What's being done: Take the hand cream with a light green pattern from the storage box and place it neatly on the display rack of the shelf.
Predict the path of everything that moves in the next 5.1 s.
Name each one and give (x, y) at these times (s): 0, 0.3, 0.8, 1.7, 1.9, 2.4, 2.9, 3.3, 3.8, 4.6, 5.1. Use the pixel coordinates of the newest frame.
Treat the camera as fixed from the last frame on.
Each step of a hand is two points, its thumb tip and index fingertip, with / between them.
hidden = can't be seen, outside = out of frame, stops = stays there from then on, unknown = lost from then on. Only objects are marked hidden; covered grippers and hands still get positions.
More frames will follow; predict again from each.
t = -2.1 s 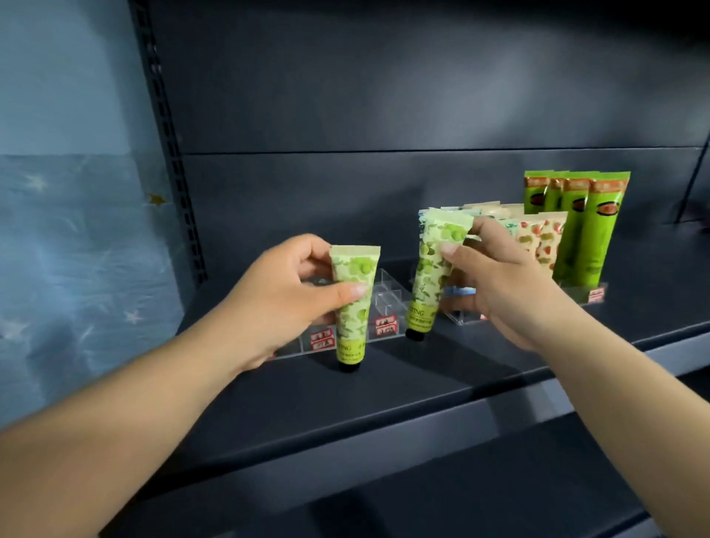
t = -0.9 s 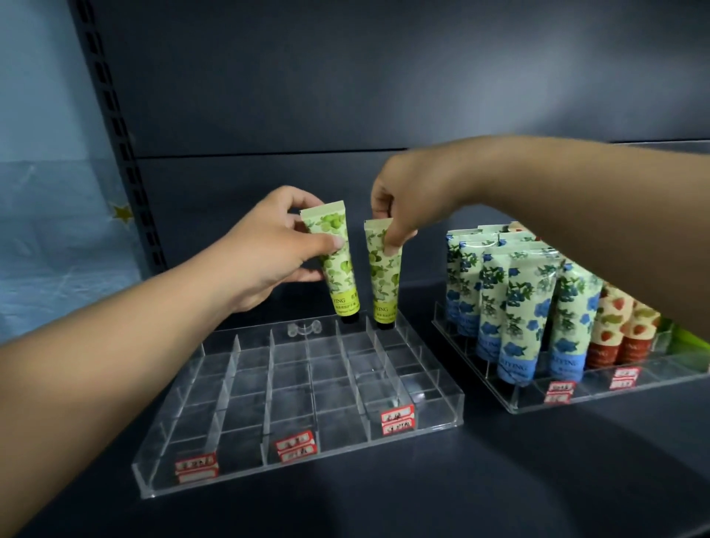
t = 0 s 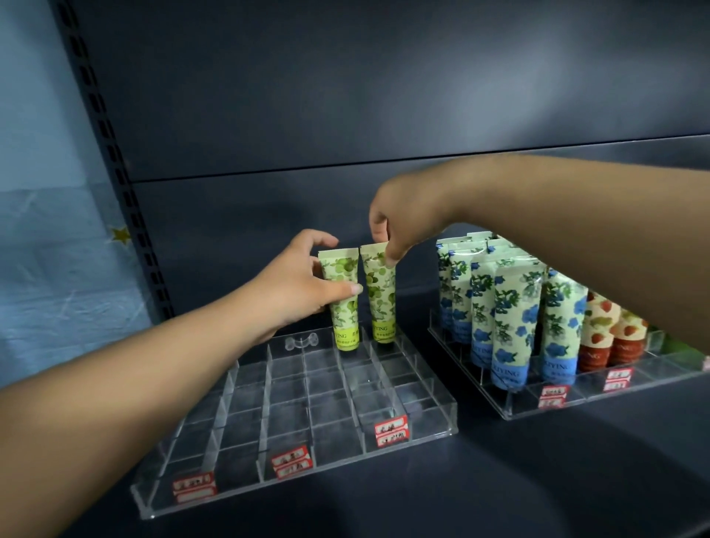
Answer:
left hand: (364, 284)/(346, 243) (344, 254)/(319, 214) (255, 378)/(244, 335) unknown
right hand: (373, 264)/(374, 247) (378, 223)/(375, 206) (435, 220)/(418, 158) unknown

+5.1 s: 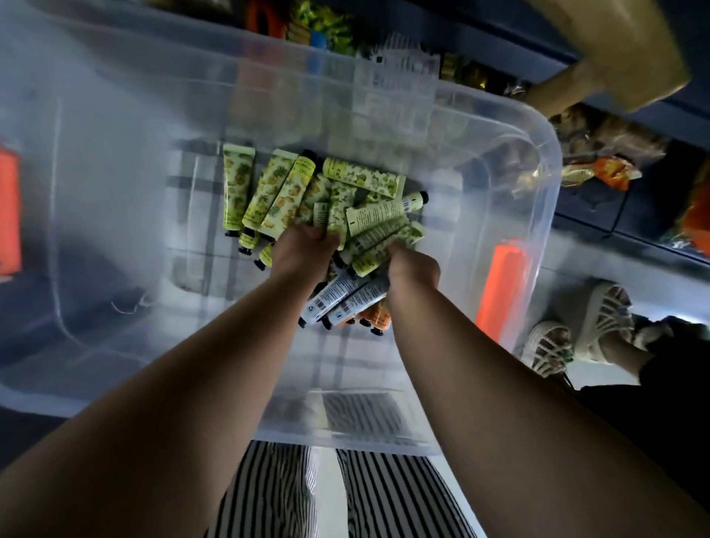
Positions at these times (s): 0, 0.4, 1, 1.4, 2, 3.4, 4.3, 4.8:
light green patterned hand cream tube: (338, 213) (348, 218) (312, 225) hidden hidden hidden hidden hidden
light green patterned hand cream tube: (386, 250) (402, 240) (406, 227) (421, 228) hidden hidden hidden hidden
left hand: (338, 227)/(339, 249) (342, 249)/(336, 259) (317, 261)/(320, 264) (276, 325)/(268, 325) unknown
right hand: (391, 240)/(386, 255) (401, 234)/(396, 250) (405, 219)/(399, 244) (433, 212)/(413, 249) unknown

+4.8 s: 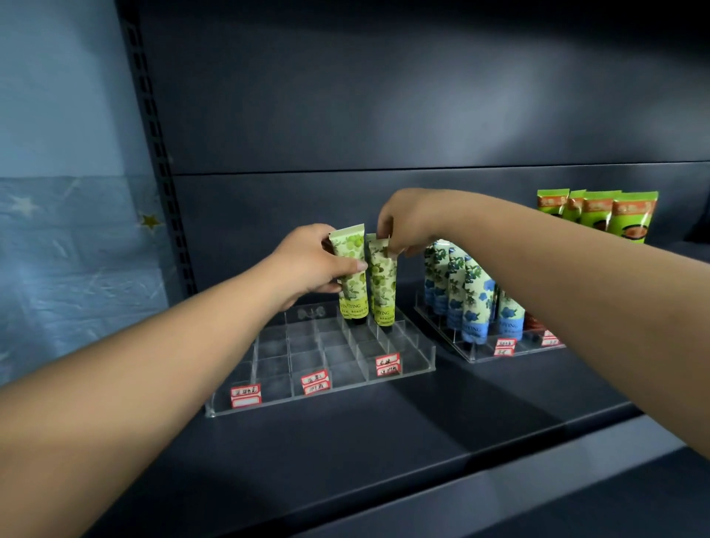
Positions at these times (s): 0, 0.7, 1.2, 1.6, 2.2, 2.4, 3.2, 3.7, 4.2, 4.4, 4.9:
light green patterned hand cream tube: (352, 274) (354, 289) stops
left hand: (367, 264)/(356, 249) (366, 266)/(354, 246) (364, 232)/(350, 224) (446, 388)/(409, 377) outside outside outside outside outside outside outside
right hand: (385, 251)/(382, 243) (395, 233)/(394, 233) (417, 223)/(419, 214) (500, 385)/(496, 367) outside outside outside outside outside outside outside

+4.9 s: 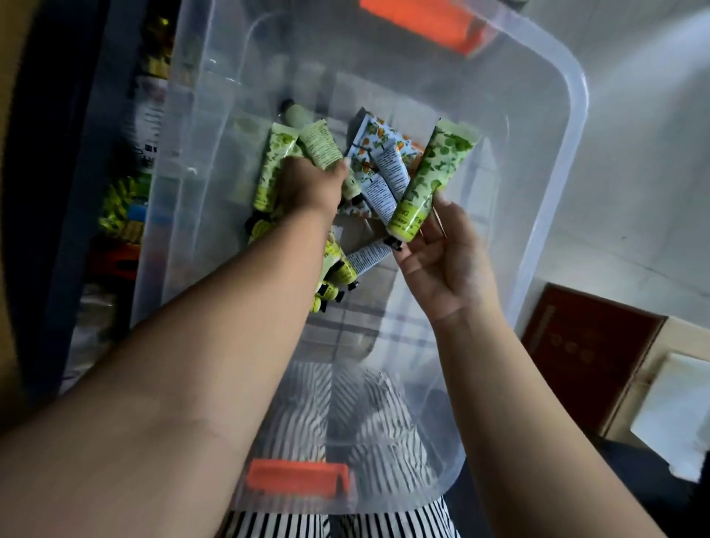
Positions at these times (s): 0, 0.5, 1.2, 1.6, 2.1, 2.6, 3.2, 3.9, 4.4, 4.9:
light green patterned hand cream tube: (432, 183) (452, 162) (455, 204) (420, 217) (429, 211) hidden hidden hidden hidden hidden
light green patterned hand cream tube: (273, 167) (273, 167) (273, 167) (280, 156) (310, 170) hidden hidden hidden hidden hidden
yellow-green fruit print hand cream tube: (301, 119) (294, 145) (322, 255) (322, 289) stops
left hand: (346, 153)/(317, 169) (276, 116)/(281, 122) (331, 213)/(321, 218) (291, 155)/(268, 147) (317, 174)/(293, 174) unknown
right hand: (427, 197)/(411, 186) (447, 181)/(419, 163) (456, 223)/(425, 202) (421, 231)/(407, 214) (432, 214)/(407, 210) unknown

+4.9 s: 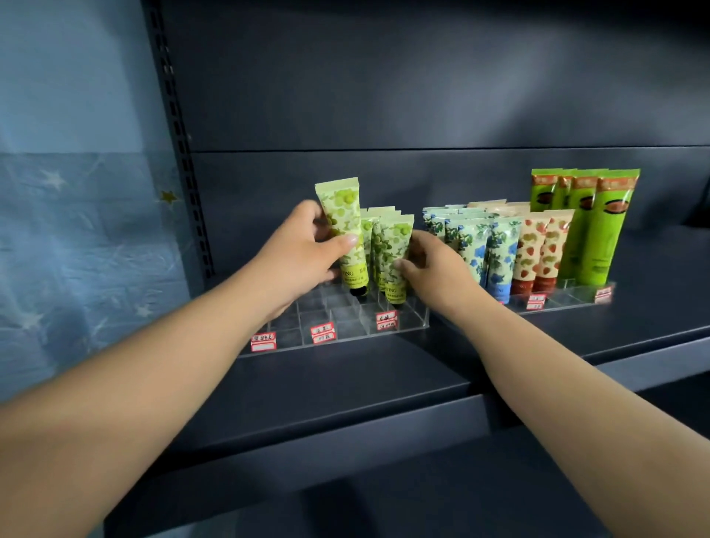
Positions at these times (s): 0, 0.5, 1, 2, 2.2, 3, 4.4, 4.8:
light green patterned hand cream tube: (347, 235) (359, 249) (366, 264) stops
left hand: (353, 229)/(343, 214) (369, 241)/(353, 229) (378, 261)/(364, 246) (357, 266)/(348, 239) (399, 314)/(401, 283) outside outside outside
right hand: (393, 252)/(396, 236) (378, 264)/(383, 248) (389, 267)/(387, 254) (396, 287)/(412, 257) (420, 320)/(422, 275) outside outside outside

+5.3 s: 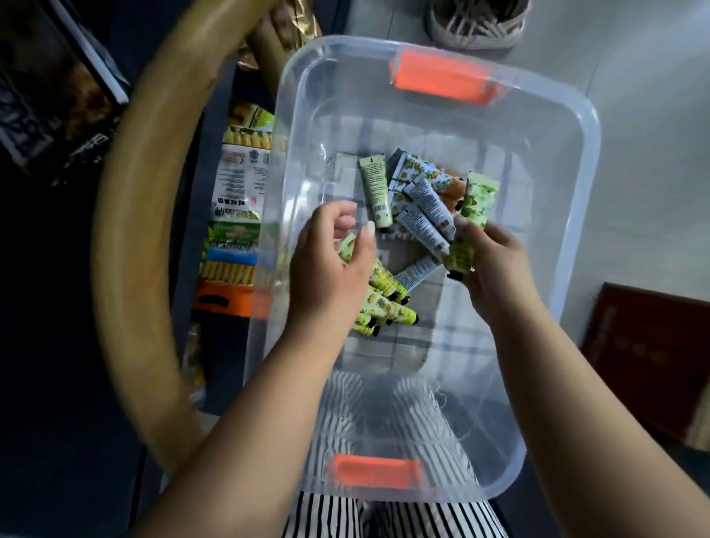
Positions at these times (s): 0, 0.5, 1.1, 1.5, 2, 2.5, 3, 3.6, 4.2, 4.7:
light green patterned hand cream tube: (470, 224) (450, 243) (494, 194) hidden hidden hidden hidden hidden hidden hidden
light green patterned hand cream tube: (376, 191) (377, 181) (396, 166) hidden hidden hidden hidden hidden hidden hidden
left hand: (368, 219)/(356, 203) (392, 198)/(368, 185) (399, 175)/(433, 171) unknown
right hand: (450, 219)/(453, 226) (445, 233)/(439, 238) (490, 178)/(477, 188) unknown

